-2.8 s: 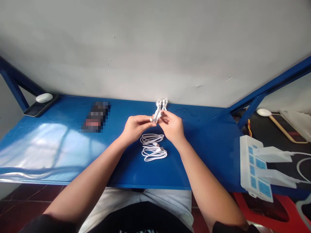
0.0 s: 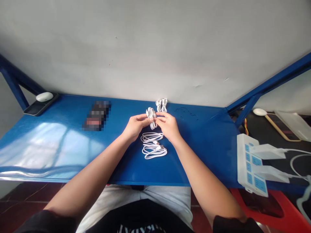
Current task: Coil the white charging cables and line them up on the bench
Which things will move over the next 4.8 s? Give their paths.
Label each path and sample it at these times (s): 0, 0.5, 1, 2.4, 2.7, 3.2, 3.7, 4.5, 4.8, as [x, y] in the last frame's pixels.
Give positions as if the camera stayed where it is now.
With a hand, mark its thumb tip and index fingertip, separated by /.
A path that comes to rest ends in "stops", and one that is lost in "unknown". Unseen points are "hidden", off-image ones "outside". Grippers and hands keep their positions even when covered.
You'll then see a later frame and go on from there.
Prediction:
black twist tie: [181, 110] [181, 110] [179, 109] [158, 113] [154, 116] [154, 117] hidden hidden hidden
left hand: [154, 119]/[154, 115] [153, 116]/[155, 116] [150, 113]/[153, 113] [154, 120]/[157, 115] [155, 120]/[154, 116] [152, 114]/[154, 110] stops
right hand: [153, 118]/[155, 114] [155, 117]/[154, 117] [183, 109]/[183, 107] [158, 112]/[162, 109] [155, 116]/[157, 115] [155, 118]/[154, 118] [156, 119]/[151, 121] [151, 119]/[157, 116] [152, 118]/[157, 116]

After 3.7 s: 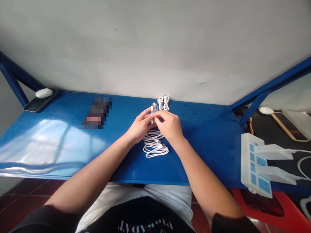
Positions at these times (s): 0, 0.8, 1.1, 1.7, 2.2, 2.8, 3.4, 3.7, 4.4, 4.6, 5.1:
white charging cable: [154, 113] [152, 112] [151, 112] [154, 115] [154, 120] [154, 117] [154, 116] [151, 117] [152, 113] [157, 118] [151, 116]
left hand: [156, 113]/[156, 108] [156, 114]/[158, 109] [155, 113]/[156, 109] [156, 116]/[159, 117] [155, 121]/[159, 122] [156, 118]/[159, 118] [159, 120]/[160, 116] [156, 118]/[157, 117] [158, 118]/[157, 113] [159, 121]/[161, 118] [155, 117]/[156, 116]
right hand: [157, 117]/[152, 118] [153, 117]/[158, 114] [154, 116]/[158, 113] [156, 119]/[153, 114] [156, 124]/[155, 123] [155, 117]/[154, 120] [157, 116]/[157, 121] [158, 115]/[160, 118] [157, 115]/[156, 118] [158, 117]/[159, 121] [156, 118]/[155, 117]

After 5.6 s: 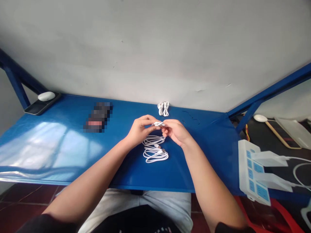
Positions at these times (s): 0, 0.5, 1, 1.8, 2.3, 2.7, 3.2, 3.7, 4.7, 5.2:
white charging cable: [158, 124] [152, 121] [156, 118] [153, 109] stops
white charging cable: [154, 140] [154, 140] [154, 140] [154, 140] [154, 140] [155, 136] [155, 134] [154, 133] [153, 129] [156, 126]
left hand: [160, 128]/[161, 125] [157, 123]/[156, 121] [159, 126]/[159, 120] [155, 111]/[151, 106] [158, 108]/[155, 110] [155, 143]/[156, 133] [149, 133]/[153, 131] [149, 132]/[150, 129] [152, 134]/[154, 124] [155, 127]/[155, 127]
right hand: [161, 124]/[161, 127] [159, 120]/[157, 123] [158, 122]/[158, 126] [153, 134]/[154, 134] [155, 139]/[154, 135] [157, 133]/[154, 134] [153, 131]/[156, 124] [156, 138]/[155, 138] [158, 136]/[158, 127] [159, 121]/[163, 114]

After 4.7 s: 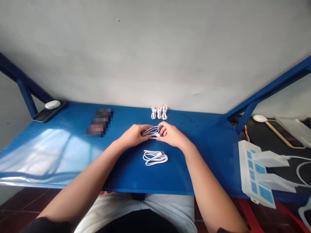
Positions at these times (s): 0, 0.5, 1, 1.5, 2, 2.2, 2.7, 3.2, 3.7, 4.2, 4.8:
white charging cable: [152, 132] [154, 129] [153, 125] [157, 123] [151, 125] [150, 126] [149, 127] [149, 128] [151, 124] [152, 125] [153, 127]
left hand: [151, 137]/[154, 128] [154, 130]/[154, 130] [154, 130]/[151, 127] [157, 132]/[153, 129] [149, 129]/[144, 127] [146, 126]/[141, 128] [152, 132]/[146, 126] [148, 126]/[145, 132] [149, 121]/[150, 126] [148, 125]/[144, 120] [131, 117]/[128, 122]
right hand: [157, 139]/[158, 130] [158, 125]/[162, 117] [156, 123]/[156, 123] [156, 128]/[155, 129] [165, 119]/[165, 122] [166, 122]/[166, 124] [158, 131]/[160, 128] [153, 128]/[156, 127] [152, 125]/[155, 124] [155, 125]/[159, 124] [170, 121]/[174, 120]

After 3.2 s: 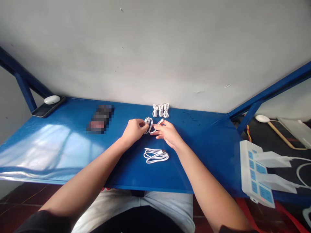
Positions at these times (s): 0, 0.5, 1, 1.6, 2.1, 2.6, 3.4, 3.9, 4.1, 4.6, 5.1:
white charging cable: [150, 126] [152, 121] [153, 122] [154, 124] [160, 123] [154, 120] [162, 134] [161, 134] [160, 132] [153, 138] [156, 137]
left hand: [149, 124]/[146, 130] [151, 118]/[151, 124] [149, 123]/[145, 118] [132, 113]/[129, 119] [85, 107]/[85, 106] [40, 104]/[35, 102] [49, 112]/[44, 110] [48, 113]/[43, 110] [70, 120]/[68, 119] [129, 141]/[128, 140] [149, 133]/[146, 135]
right hand: [154, 126]/[158, 125] [154, 123]/[156, 122] [157, 122]/[160, 122] [171, 119]/[175, 118] [226, 121]/[229, 123] [254, 128]/[262, 131] [285, 123]/[285, 130] [274, 131]/[279, 131] [249, 132]/[254, 134] [192, 130]/[191, 132] [157, 130]/[161, 133]

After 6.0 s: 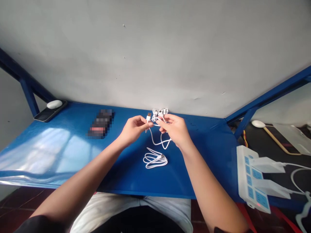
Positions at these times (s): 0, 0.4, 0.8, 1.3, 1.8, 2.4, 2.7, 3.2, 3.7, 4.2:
white charging cable: [157, 137] [155, 132] [154, 135] [154, 138] [147, 130] [149, 134] [148, 135] [143, 129] [142, 128] [146, 131]
left hand: [153, 124]/[147, 125] [149, 118]/[143, 120] [154, 125]/[148, 125] [153, 126]/[154, 124] [142, 119]/[143, 119] [134, 113]/[137, 112] unknown
right hand: [156, 121]/[156, 120] [158, 126]/[157, 122] [151, 129]/[153, 127] [153, 128]/[152, 127] [144, 138]/[150, 130] [158, 131]/[154, 127] [155, 126]/[152, 127] [149, 136]/[141, 136] [148, 136]/[147, 136] [154, 137]/[153, 136]

